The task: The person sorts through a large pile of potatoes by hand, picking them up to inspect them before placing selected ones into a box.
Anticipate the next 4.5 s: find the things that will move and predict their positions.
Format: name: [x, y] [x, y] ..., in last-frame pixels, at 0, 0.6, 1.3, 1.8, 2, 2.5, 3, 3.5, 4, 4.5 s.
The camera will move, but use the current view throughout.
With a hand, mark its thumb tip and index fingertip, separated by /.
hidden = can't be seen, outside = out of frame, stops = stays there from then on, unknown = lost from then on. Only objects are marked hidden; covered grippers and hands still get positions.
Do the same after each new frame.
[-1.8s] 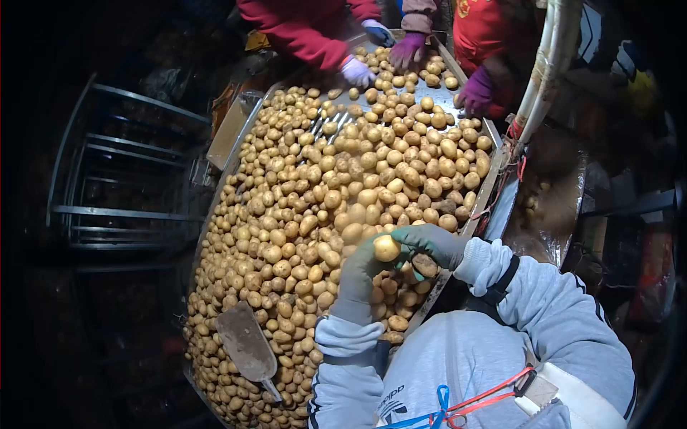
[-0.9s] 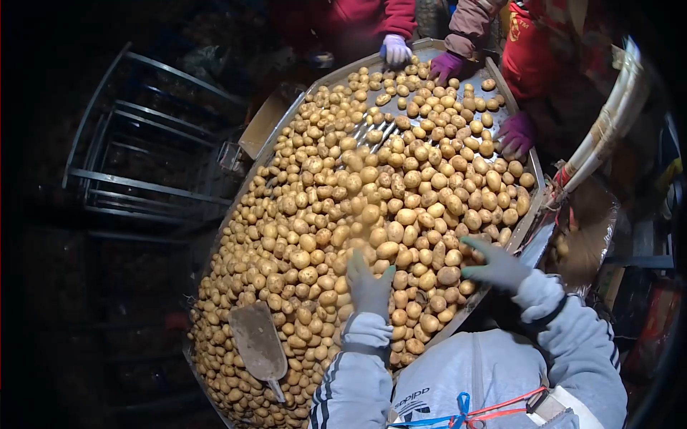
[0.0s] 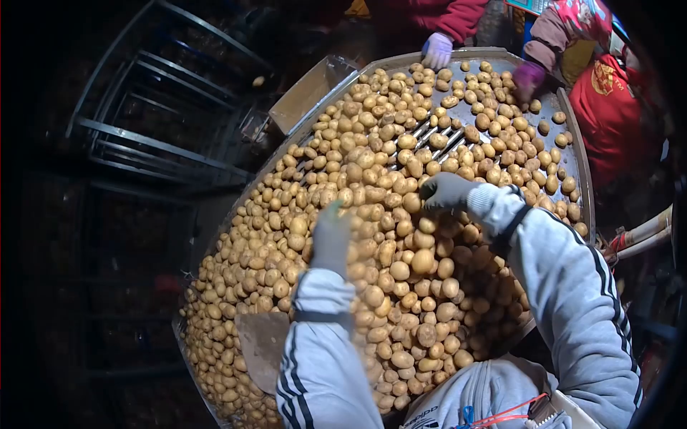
round yellow potato: hidden [389, 217] [561, 354] hidden hidden hidden hidden hidden hidden hidden
yellow potato: [428, 222] [497, 276] [579, 349] [600, 383] [600, 393] hidden hidden hidden hidden hidden
left hand: [348, 216]/[343, 202] [400, 233]/[392, 202] [560, 373]/[568, 339] [581, 384]/[596, 355] [567, 342]/[570, 314] [382, 268]/[361, 246] [452, 242]/[436, 215] [381, 219]/[366, 207] [412, 251]/[399, 226] [451, 292]/[439, 268]
right hand: [427, 207]/[424, 201] [484, 276]/[474, 258] [589, 331]/[587, 314] [608, 370]/[604, 367] [614, 376]/[613, 372] [548, 323]/[539, 318] [455, 315]/[449, 315] [445, 289]/[436, 279] [424, 238]/[416, 214] [469, 275]/[452, 286]

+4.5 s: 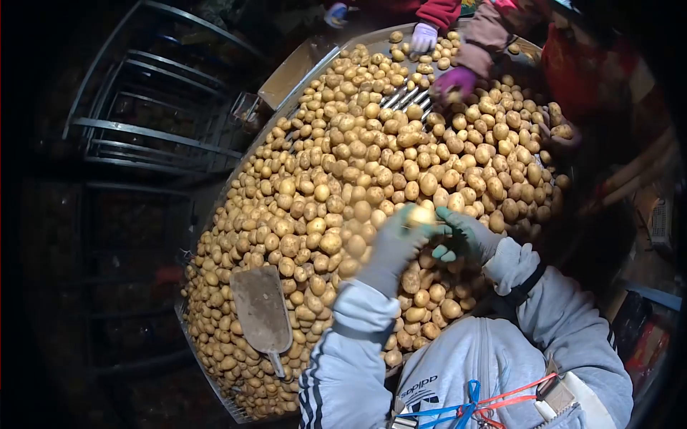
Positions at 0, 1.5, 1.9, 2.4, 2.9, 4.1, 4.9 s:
yellow potato: [421, 219] [467, 321] [578, 360] hidden hidden hidden hidden
yellow potato: hidden [478, 340] [565, 380] hidden hidden hidden hidden
large tan potato: hidden hidden hidden hidden hidden [468, 299] [467, 314]
left hand: [426, 229]/[414, 208] [474, 329]/[478, 295] [487, 344]/[495, 320] [453, 332]/[454, 316] [336, 247]/[325, 231] [339, 264]/[342, 251] [346, 267]/[341, 249]
right hand: [443, 213]/[428, 226] [476, 308]/[455, 317] [588, 363]/[579, 353] [540, 307]/[533, 299] [451, 304]/[445, 305] [467, 270]/[452, 284] [464, 285]/[448, 298]

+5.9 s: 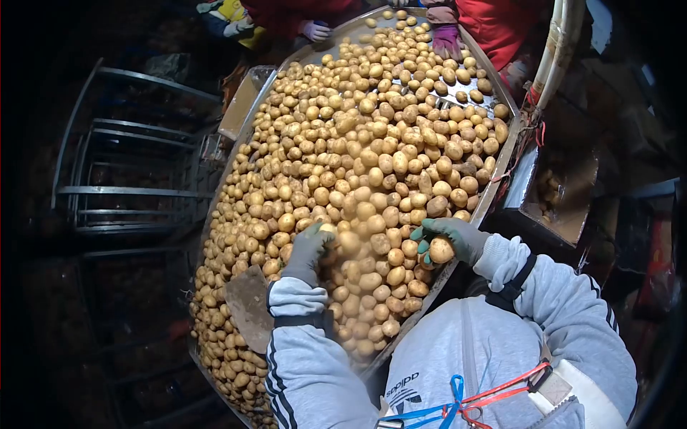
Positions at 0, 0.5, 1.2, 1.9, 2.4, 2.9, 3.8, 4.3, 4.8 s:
large tan potato: [441, 250] [466, 268] hidden hidden hidden hidden hidden hidden hidden
yellow potato: [327, 234] [427, 259] [494, 246] hidden hidden hidden hidden hidden hidden
oval yellow potato: hidden hidden hidden hidden hidden hidden hidden [346, 236] [349, 302]
left hand: [331, 237]/[333, 229] [429, 238]/[438, 244] [500, 227]/[503, 224] [400, 167]/[390, 156] [388, 213]/[375, 192] [334, 255]/[324, 247] [430, 237]/[420, 219] [347, 236]/[345, 223] [358, 295]/[352, 290]
right hand: [426, 220]/[416, 237] [459, 262]/[450, 257] [568, 244]/[564, 230] [537, 185]/[527, 175] [419, 193]/[413, 192] [393, 171]/[391, 163] [466, 198]/[462, 219] [494, 194]/[484, 189] [374, 245]/[363, 235]

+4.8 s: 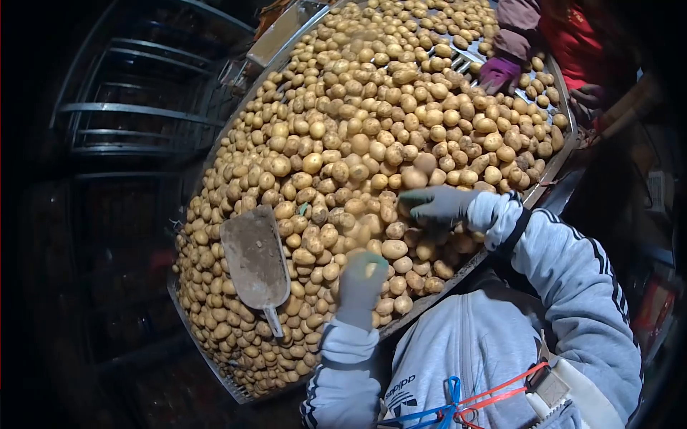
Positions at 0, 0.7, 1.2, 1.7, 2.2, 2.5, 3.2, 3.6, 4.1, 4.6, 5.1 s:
oval yellow potato: [372, 269] [395, 250] [398, 251] [482, 236] hidden hidden hidden hidden hidden hidden hidden
brown potato: hidden hidden hidden hidden hidden hidden hidden hidden hidden [517, 121] [511, 172]
left hand: [385, 264]/[378, 257] [398, 254]/[387, 242] [404, 259]/[395, 236] [487, 211]/[483, 194] [479, 186]/[461, 160] [451, 197]/[438, 159] [459, 103]/[435, 73] [403, 113]/[374, 88] [406, 54]/[382, 40] [361, 95]/[337, 91] [354, 149]/[331, 131]
right hand: [415, 213]/[403, 199] [440, 225]/[433, 226] [440, 235]/[430, 236] [504, 232]/[489, 224] [613, 202]/[613, 192] [493, 228]/[480, 212] [472, 126]/[470, 121] [462, 126]/[458, 126] [465, 86]/[467, 70] [511, 102]/[501, 107] [501, 152]/[488, 148]

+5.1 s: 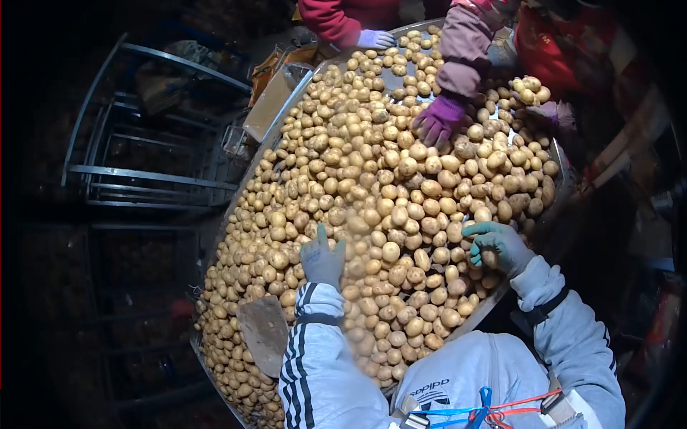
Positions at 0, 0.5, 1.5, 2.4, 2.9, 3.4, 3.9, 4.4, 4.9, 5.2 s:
brown potato: [489, 257] [500, 292] [499, 300] [501, 311] hidden hidden hidden hidden hidden hidden
small dark potato: hidden hidden hidden hidden hidden hidden hidden hidden [403, 288] [450, 299]
left hand: [344, 242]/[322, 225] [367, 230]/[347, 223] [401, 211]/[388, 206] [455, 297]/[448, 276] [419, 254]/[402, 236] [362, 313]/[335, 299] [426, 275]/[407, 253] [343, 346]/[336, 334] [358, 308]/[334, 294] [389, 278]/[367, 259]
right hand: [479, 240]/[467, 234] [485, 274]/[475, 274] [486, 279]/[475, 282] [494, 278]/[477, 289] [560, 238]/[555, 225] [410, 347]/[403, 340] [425, 321]/[423, 317] [335, 280]/[335, 260] [390, 275]/[384, 276] [435, 289]/[427, 284]

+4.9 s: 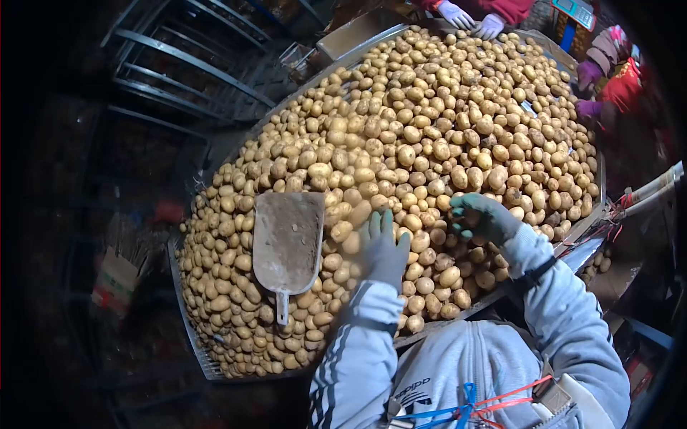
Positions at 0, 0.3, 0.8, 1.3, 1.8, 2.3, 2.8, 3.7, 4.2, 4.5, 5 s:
small dark potato: [472, 221] [507, 250] [489, 270] [502, 276] [547, 313] [557, 370] hidden hidden hidden hidden hidden
tan potato: hidden hidden hidden hidden hidden [490, 190] [486, 216] [506, 275] [510, 269] [510, 269] [519, 272]
left hand: [404, 236]/[384, 212] [448, 215]/[431, 189] [370, 252]/[353, 234] [395, 221]/[392, 210] [499, 199]/[502, 177] [498, 181]/[499, 173] [490, 196]/[498, 195] [482, 235]/[478, 216] [413, 222]/[403, 199] [402, 215]/[396, 192] [494, 235]/[494, 220]
right hand: [465, 203]/[457, 203] [497, 235]/[489, 229] [480, 250]/[470, 252] [497, 257]/[482, 257] [550, 287]/[537, 294] [564, 358]/[562, 349] [541, 388]/[540, 381] [499, 266]/[491, 258] [502, 253]/[491, 252] [499, 251]/[489, 253] [511, 246]/[494, 240]

